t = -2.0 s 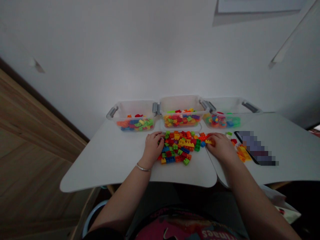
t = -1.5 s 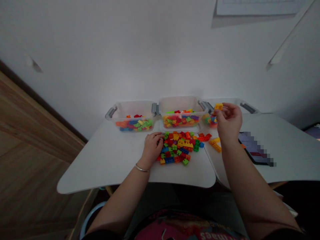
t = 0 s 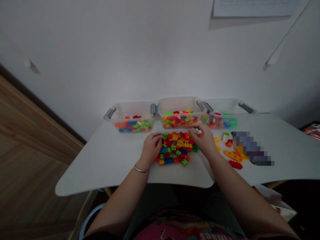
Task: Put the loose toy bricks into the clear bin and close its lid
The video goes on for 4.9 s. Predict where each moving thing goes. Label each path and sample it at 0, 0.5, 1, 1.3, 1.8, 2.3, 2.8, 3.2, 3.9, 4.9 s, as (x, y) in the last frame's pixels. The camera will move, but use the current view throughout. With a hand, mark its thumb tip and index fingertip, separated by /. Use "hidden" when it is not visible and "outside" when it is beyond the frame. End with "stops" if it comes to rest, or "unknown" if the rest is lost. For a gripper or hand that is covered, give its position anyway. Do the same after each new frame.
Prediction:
yellow brick: (180, 143) (180, 143) (181, 143) (191, 131) (183, 102) (180, 112) stops
right hand: (190, 130)/(190, 128) (179, 147)/(179, 140) (181, 146)/(180, 141) (191, 134)/(192, 129) (182, 104)/(183, 101) (182, 107)/(183, 107) (183, 122)/(182, 118) (177, 141)/(175, 136) (179, 141)/(177, 141) (179, 133)/(178, 136)

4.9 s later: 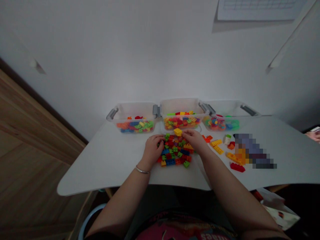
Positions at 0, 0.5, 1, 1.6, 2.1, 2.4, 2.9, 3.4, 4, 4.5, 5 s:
long yellow brick: (178, 132) (187, 125) (189, 118) (191, 112) stops
orange brick: hidden hidden (178, 137) (178, 137) (178, 137) (178, 137) (179, 138) (180, 137) (191, 109) hidden hidden
right hand: (181, 135)/(181, 137) (189, 127)/(193, 129) unknown

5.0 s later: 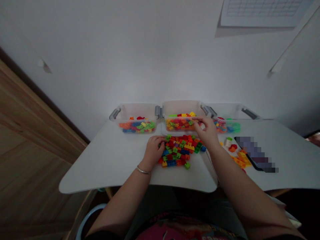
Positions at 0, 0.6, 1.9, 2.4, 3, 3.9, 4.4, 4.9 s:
lime green brick: (168, 139) (168, 139) (168, 118) (171, 110) hidden hidden hidden hidden
lime green brick: hidden hidden (170, 136) (170, 136) (170, 136) (170, 135) (169, 132) (170, 104)
left hand: (163, 143)/(167, 142) (164, 144)/(168, 137) (166, 121)/(167, 116) (172, 112)/(170, 110) (174, 111)/(174, 106) (169, 137)/(170, 134) (168, 134)/(169, 130) (168, 107)/(168, 103)
right hand: (194, 123)/(191, 120) (186, 146)/(183, 140) (194, 142)/(192, 137) stops

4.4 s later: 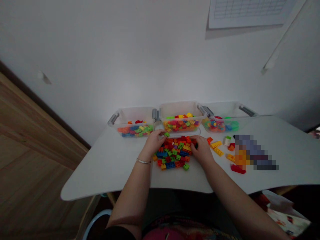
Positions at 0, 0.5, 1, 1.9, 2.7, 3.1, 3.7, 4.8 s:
lime green brick: (166, 135) (165, 107) hidden hidden hidden hidden hidden hidden
red brick: hidden hidden hidden (172, 144) (171, 145) (171, 145) (167, 112) hidden
left hand: (165, 137)/(166, 132) (164, 110)/(163, 106) (164, 114)/(164, 109) (170, 142)/(173, 141) (170, 149)/(172, 145) (171, 148)/(175, 142) (168, 114)/(167, 109) (168, 118)/(166, 109)

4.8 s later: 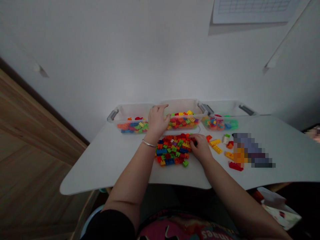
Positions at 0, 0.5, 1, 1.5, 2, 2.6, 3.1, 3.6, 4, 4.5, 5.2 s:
small orange brick: hidden (169, 139) (169, 139) (168, 139) (171, 131) (169, 109) hidden hidden hidden hidden hidden
bright orange brick: hidden hidden hidden hidden hidden hidden hidden (187, 137) (187, 137) (188, 135) (208, 107)
left hand: (169, 115)/(167, 106) (166, 134)/(168, 132) (168, 141)/(171, 139) (167, 142)/(167, 141) (170, 133)/(170, 129) (170, 111)/(170, 106) (169, 112)/(170, 107) (155, 128)/(159, 124) (156, 137)/(160, 135) (155, 137)/(159, 136) (157, 135)/(161, 137)
right hand: (192, 141)/(188, 139) (191, 142)/(188, 139) (191, 142)/(188, 140) (191, 141)/(188, 139) (192, 141)/(188, 139) (191, 142)/(188, 139) (191, 142)/(188, 139) (190, 141)/(188, 136) (190, 141)/(185, 134) (188, 138)/(188, 132) (206, 110)/(213, 105)

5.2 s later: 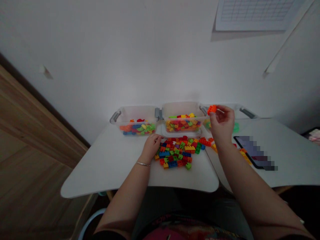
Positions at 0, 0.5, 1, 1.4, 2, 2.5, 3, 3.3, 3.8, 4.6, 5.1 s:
bright orange brick: (212, 110) (198, 109) hidden hidden hidden hidden hidden hidden hidden hidden hidden
red brick: (185, 139) (185, 139) (185, 139) (185, 139) (186, 138) (187, 135) (198, 102) (192, 106) (187, 115) hidden hidden
right hand: (210, 113)/(217, 108) (195, 112)/(194, 109) (195, 114)/(193, 111) (193, 130)/(189, 128) (187, 141)/(184, 135) (187, 137)/(186, 133) (198, 106)/(196, 100) (191, 107)/(191, 105) (188, 112)/(188, 109) (187, 139)/(184, 135) (184, 145)/(181, 140)

